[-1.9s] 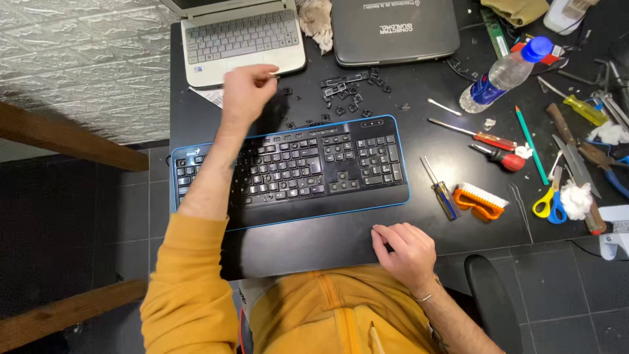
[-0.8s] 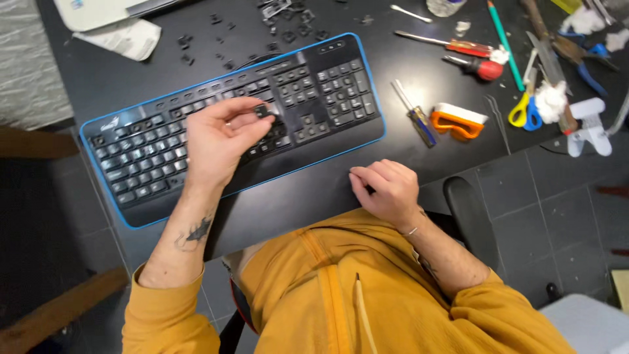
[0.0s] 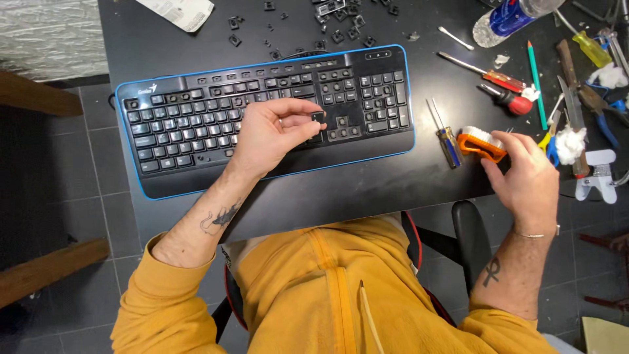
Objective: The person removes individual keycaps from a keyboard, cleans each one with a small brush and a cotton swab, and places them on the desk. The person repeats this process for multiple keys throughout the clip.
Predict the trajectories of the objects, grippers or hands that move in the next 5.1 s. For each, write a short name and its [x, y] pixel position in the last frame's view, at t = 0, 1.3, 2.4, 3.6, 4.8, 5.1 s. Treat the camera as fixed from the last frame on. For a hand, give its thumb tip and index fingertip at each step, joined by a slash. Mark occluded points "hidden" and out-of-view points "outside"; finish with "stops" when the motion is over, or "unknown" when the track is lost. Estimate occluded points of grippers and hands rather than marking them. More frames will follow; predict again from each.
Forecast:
black keycap: [319, 117] [310, 113] [301, 105] stops
orange brush with white bristles: [482, 145] [344, 133] [340, 117] [325, 107] [353, 74] [345, 80]
left hand: [318, 126]/[319, 110] [309, 122]/[308, 106] [302, 111]/[297, 94] [298, 111]/[296, 94] [303, 112]/[299, 102] [301, 109]/[297, 100]
right hand: [487, 161]/[496, 135] [324, 146]/[337, 116] [336, 122]/[344, 85] [328, 112]/[330, 119] [338, 98]/[351, 97] [329, 106]/[342, 103]

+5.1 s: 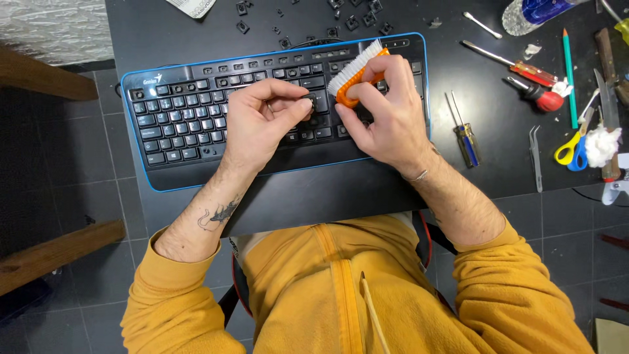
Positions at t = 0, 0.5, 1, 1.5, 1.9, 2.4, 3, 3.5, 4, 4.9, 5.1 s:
black keycap: [310, 98] [310, 99] [311, 98] [311, 98] [311, 98] [313, 98] [308, 95] [309, 94] [312, 97] [350, 170] [350, 175]
orange brush with white bristles: [359, 73] [356, 74] [354, 75] [353, 77] [350, 80] [479, 73] [525, 85] [517, 82] [495, 88] stops
white cotton swab: [482, 25] [482, 25] [482, 25] [482, 25] [482, 25] [482, 25] [482, 25] [482, 25] [485, 19] [403, 154] [380, 184]
left hand: [310, 104]/[306, 93] [312, 105]/[307, 93] [312, 105]/[308, 93] [310, 104]/[308, 93] [311, 104]/[307, 93] [313, 105]/[309, 94] [307, 101]/[303, 85] [310, 98]/[305, 84] [312, 103]/[310, 91] [347, 178]/[357, 169] [347, 180]/[357, 172]
right hand: [340, 101]/[354, 98] [339, 103]/[354, 98] [339, 103]/[352, 100] [338, 107]/[350, 101] [336, 109]/[349, 103] [434, 91]/[444, 87] [480, 100]/[491, 95] [476, 99]/[485, 92] [492, 35]/[493, 32] [405, 151]/[403, 147] [375, 183]/[377, 182]

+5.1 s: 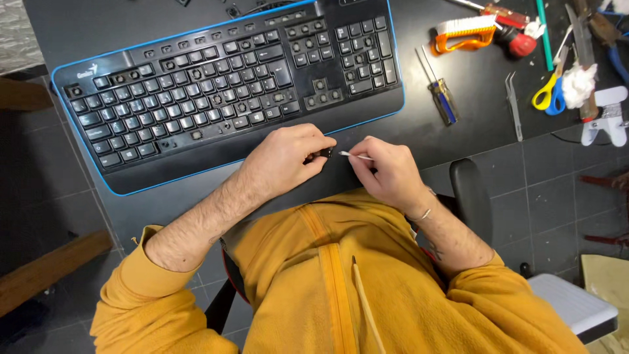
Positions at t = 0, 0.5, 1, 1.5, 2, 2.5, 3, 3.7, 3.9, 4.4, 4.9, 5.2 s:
white cotton swab: [359, 156] [351, 159] [345, 158] [343, 158] [342, 159] [342, 155] [343, 156] [352, 153] stops
right hand: [353, 156]/[355, 155] [348, 153]/[345, 153] [346, 151]/[344, 154] [344, 154]/[343, 155] [342, 155]/[341, 156] [344, 152]/[341, 153] [344, 154]/[342, 155] [347, 148]/[345, 151] [348, 150]/[348, 151] [348, 154]/[346, 154] stops

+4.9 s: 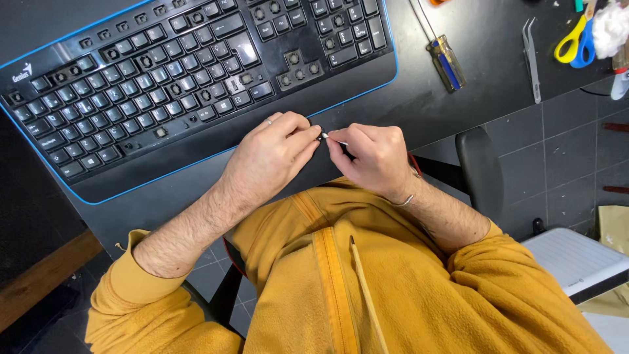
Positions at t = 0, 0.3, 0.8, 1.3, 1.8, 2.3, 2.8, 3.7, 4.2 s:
left hand: [317, 142]/[318, 135] [317, 140]/[318, 135] [317, 139]/[318, 136] [316, 140]/[318, 136] [315, 140]/[318, 135] [319, 147]/[322, 123] [319, 138]/[320, 126] [318, 136]/[320, 115] [317, 136]/[320, 116]

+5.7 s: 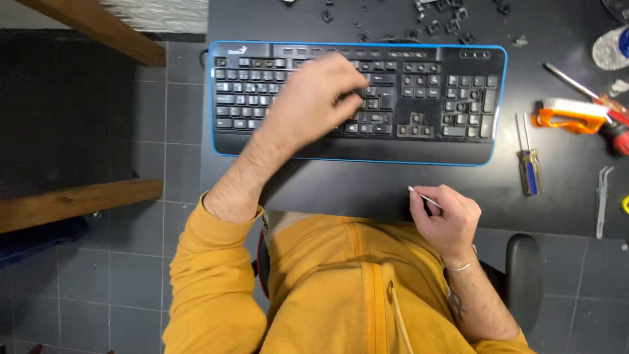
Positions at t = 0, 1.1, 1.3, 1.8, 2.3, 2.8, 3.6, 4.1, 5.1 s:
white cotton swab: [427, 198] [425, 194] [426, 194] [423, 194] [424, 193] [434, 183] [598, 174] [591, 168] [581, 157]
left hand: [361, 101]/[366, 89] [322, 79]/[323, 67] [321, 76]/[322, 68] [320, 78]/[319, 70] [293, 34]/[305, 23] [297, 37]/[299, 8] [290, 43]/[312, 14] [296, 43]/[310, 16] [291, 32]/[305, 8]
right hand: [416, 191]/[415, 192] [418, 186]/[415, 191] [417, 186]/[414, 191] [414, 186]/[412, 191] [417, 186]/[413, 191] [435, 185]/[440, 179] [604, 175]/[601, 176] [595, 166]/[599, 164] [525, 171]/[540, 163]

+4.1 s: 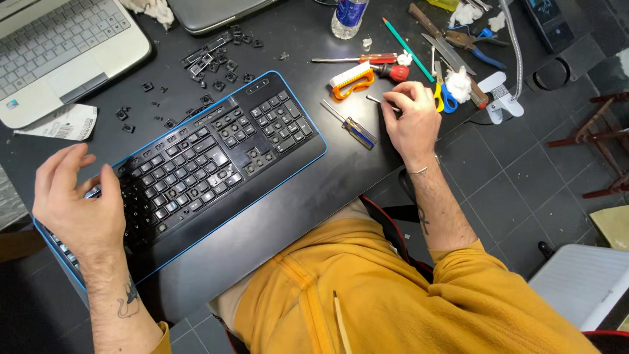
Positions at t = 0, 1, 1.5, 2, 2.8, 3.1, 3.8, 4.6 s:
orange brush with white bristles: [352, 81] [352, 81] [352, 81] [352, 81] [352, 81] [352, 81] [349, 77] [361, 62]
white cotton swab: [383, 103] [369, 101] stops
black keycap: [122, 114] [122, 114] [122, 114] [117, 108] [82, 132] [109, 148] [112, 148] [119, 154]
left hand: [96, 170]/[87, 145] [81, 167]/[74, 145] [92, 148]/[76, 124] [115, 114]/[117, 103] [84, 138]/[81, 122] [112, 147]/[107, 140] [97, 149]/[109, 140] [127, 157]/[119, 144]
right hand: [383, 101]/[384, 99] [343, 136]/[343, 126] [348, 132]/[343, 126] [356, 132]/[349, 124] [363, 109]/[351, 112] [366, 89]/[350, 79] [358, 94]/[346, 85] [357, 82]/[360, 66]

